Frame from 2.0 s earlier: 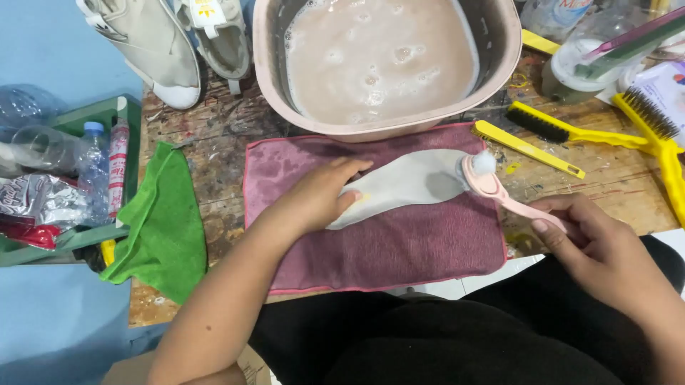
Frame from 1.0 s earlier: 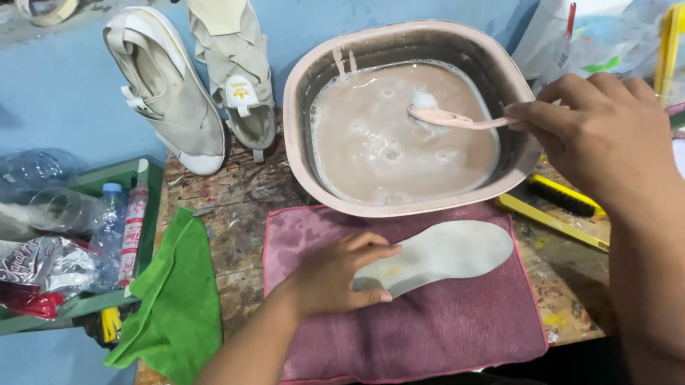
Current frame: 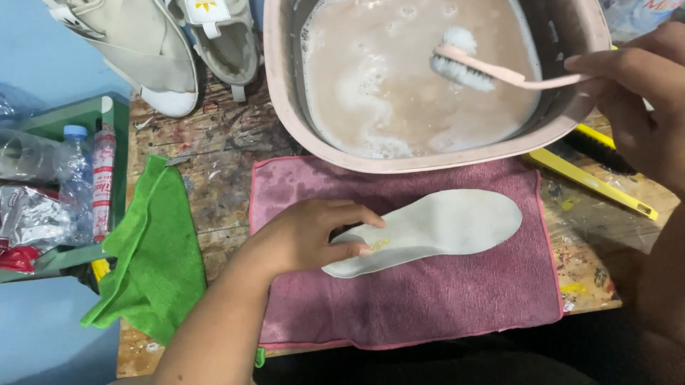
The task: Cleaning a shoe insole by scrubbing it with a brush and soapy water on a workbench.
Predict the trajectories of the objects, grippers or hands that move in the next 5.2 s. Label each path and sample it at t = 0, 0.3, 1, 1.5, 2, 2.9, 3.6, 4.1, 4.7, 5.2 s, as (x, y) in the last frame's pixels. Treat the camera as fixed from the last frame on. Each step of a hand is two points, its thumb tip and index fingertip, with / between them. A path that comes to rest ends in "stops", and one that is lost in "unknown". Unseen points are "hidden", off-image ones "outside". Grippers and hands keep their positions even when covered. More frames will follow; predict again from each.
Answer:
white shoe insole: (424, 230) (427, 224) (436, 217) (431, 217) (424, 227) stops
pink brush with white bristles: (518, 80) (541, 128) (437, 251) (456, 249) (484, 228) (516, 219) (572, 226) (626, 111) (629, 139) (629, 139)
slim flat yellow brush: (592, 183) (592, 183) (592, 183) (592, 183) (592, 183) (592, 183) (592, 183) (592, 183) (572, 185) (605, 146)
left hand: (365, 250)/(381, 229) (357, 231)/(374, 229) (385, 267)/(373, 227) (383, 268)/(372, 222) (382, 270)/(371, 222) (380, 273)/(372, 227) (382, 269)/(373, 226) stops
right hand: (586, 71)/(572, 59) (586, 134)/(570, 101) (499, 280)/(446, 242) (538, 276)/(472, 235) (519, 258)/(501, 221) (551, 257)/(532, 218) (602, 260)/(580, 222) (619, 128)/(627, 93) (578, 207)/(591, 191) outside

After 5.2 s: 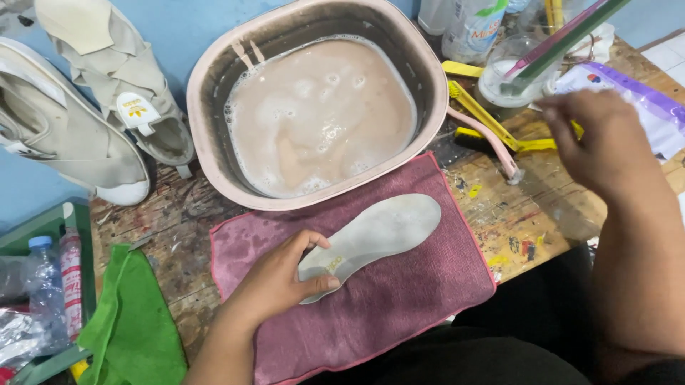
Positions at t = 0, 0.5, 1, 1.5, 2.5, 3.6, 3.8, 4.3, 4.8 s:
pink brush with white bristles: (488, 135) (488, 135) (523, 102) (506, 142) stops
green brush: (567, 45) (567, 45) (567, 45) (567, 45) (558, 57) (481, 181) (467, 203) (410, 233) (421, 222)
yellow brush with black bristles: (527, 145) (523, 150) (576, 138) (566, 202) (495, 117) stops
left hand: (338, 284)/(327, 251) (339, 287)/(328, 254) (339, 285)/(328, 251) (338, 285)/(328, 252) (344, 293)/(334, 251) (339, 279)/(331, 231) (341, 272)/(335, 238) (355, 294)/(334, 250) (358, 297)/(332, 259)
right hand: (548, 115)/(538, 106) (533, 158)/(522, 145) (570, 137)/(559, 126) (581, 196)/(567, 194) (602, 37)/(585, 21) unknown

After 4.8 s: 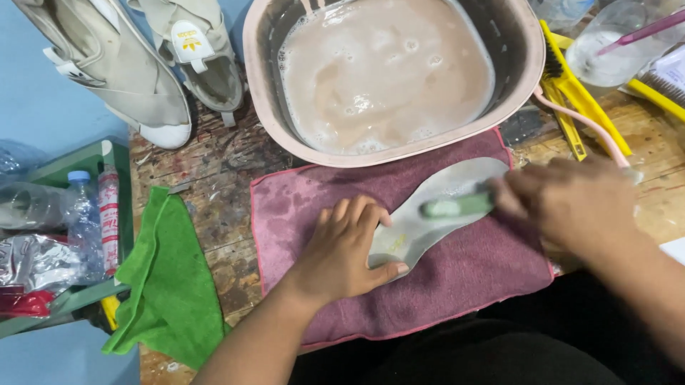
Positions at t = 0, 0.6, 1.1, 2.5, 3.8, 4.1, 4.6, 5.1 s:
green brush: (484, 202) (438, 221) (446, 243) (478, 201) (467, 251) (490, 218) (507, 221) (523, 174)
left hand: (407, 271)/(383, 229) (406, 272)/(379, 227) (410, 273)/(376, 230) (408, 272)/(396, 203) (410, 275)/(387, 193) stops
right hand: (485, 188)/(520, 197) (465, 193)/(495, 213) (463, 213)/(495, 226) (499, 187)/(527, 206) (481, 227)/(510, 233) (511, 195)/(545, 217) (522, 198)/(548, 214) (527, 171)/(544, 175)

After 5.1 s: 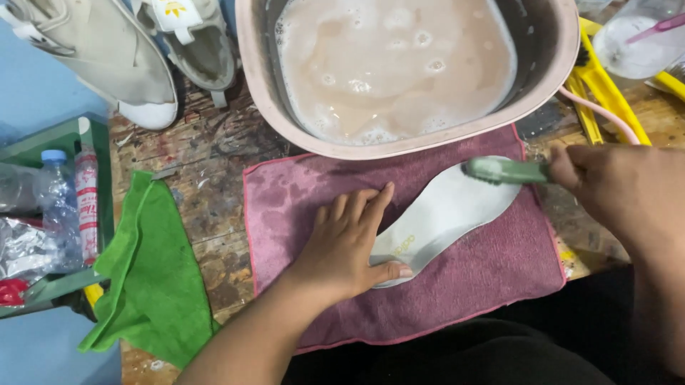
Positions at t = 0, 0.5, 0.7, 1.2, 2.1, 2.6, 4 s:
green brush: (535, 172) (488, 186) (483, 235) (552, 169) (483, 249) (513, 196) (497, 240)
left hand: (409, 273)/(390, 188) (407, 278)/(389, 191) (407, 279)/(388, 192) (407, 277)/(405, 202) (408, 276)/(406, 205) (407, 275)/(397, 206) (409, 278)/(392, 200)
right hand: (540, 169)/(557, 174) (501, 173)/(539, 192) (495, 214)/(526, 221) (561, 162)/(585, 191) (507, 217)/(541, 241) (519, 190)/(557, 211) (521, 214)/(551, 234)

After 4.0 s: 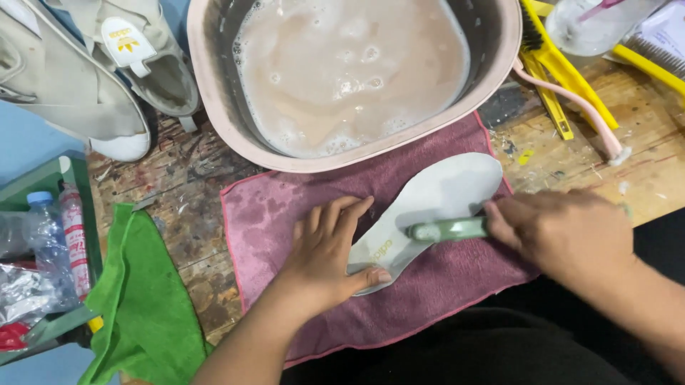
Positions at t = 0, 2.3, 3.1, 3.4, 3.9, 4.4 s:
white shoe insole: (417, 217) (390, 252) stops
green brush: (476, 227) (609, 86) (481, 146) (482, 142) (457, 179) (451, 189)
left hand: (392, 273)/(369, 198) (381, 220)/(378, 207) (381, 223)/(378, 213) (383, 223)/(380, 208) (384, 221)/(378, 206) (376, 208)/(378, 210)
right hand: (497, 198)/(528, 215) (614, 86)/(643, 79) (477, 112)/(517, 124) (479, 109)/(526, 112) (459, 141)/(486, 148) (440, 154)/(461, 161)

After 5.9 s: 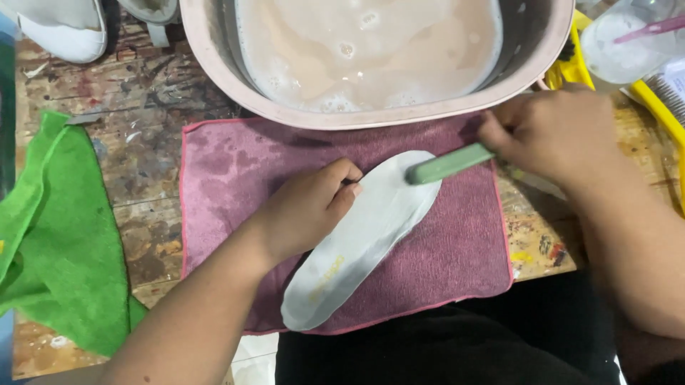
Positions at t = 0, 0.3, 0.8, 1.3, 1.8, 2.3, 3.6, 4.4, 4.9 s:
white shoe insole: (362, 238) (361, 238) (362, 238) (368, 245) (368, 242) (370, 245) (372, 244) (375, 248) (388, 238)
green brush: (472, 155) (445, 181) (444, 150) (424, 171) (453, 164) (454, 188) (408, 223) (449, 152) (447, 141)
left hand: (356, 188)/(359, 192) (358, 188)/(359, 192) (354, 199)/(358, 192) (362, 231)/(348, 183) (361, 256)/(375, 185) (365, 260)/(372, 183) (367, 276)/(375, 162) (358, 235)/(374, 172) (362, 224)/(363, 178)
right hand: (477, 120)/(515, 140) (454, 143)/(480, 160) (467, 116)/(494, 142) (437, 135)/(473, 163) (466, 128)/(502, 154) (458, 147)/(472, 168) (416, 190)/(437, 198) (454, 127)/(447, 99) (460, 120)/(489, 96)

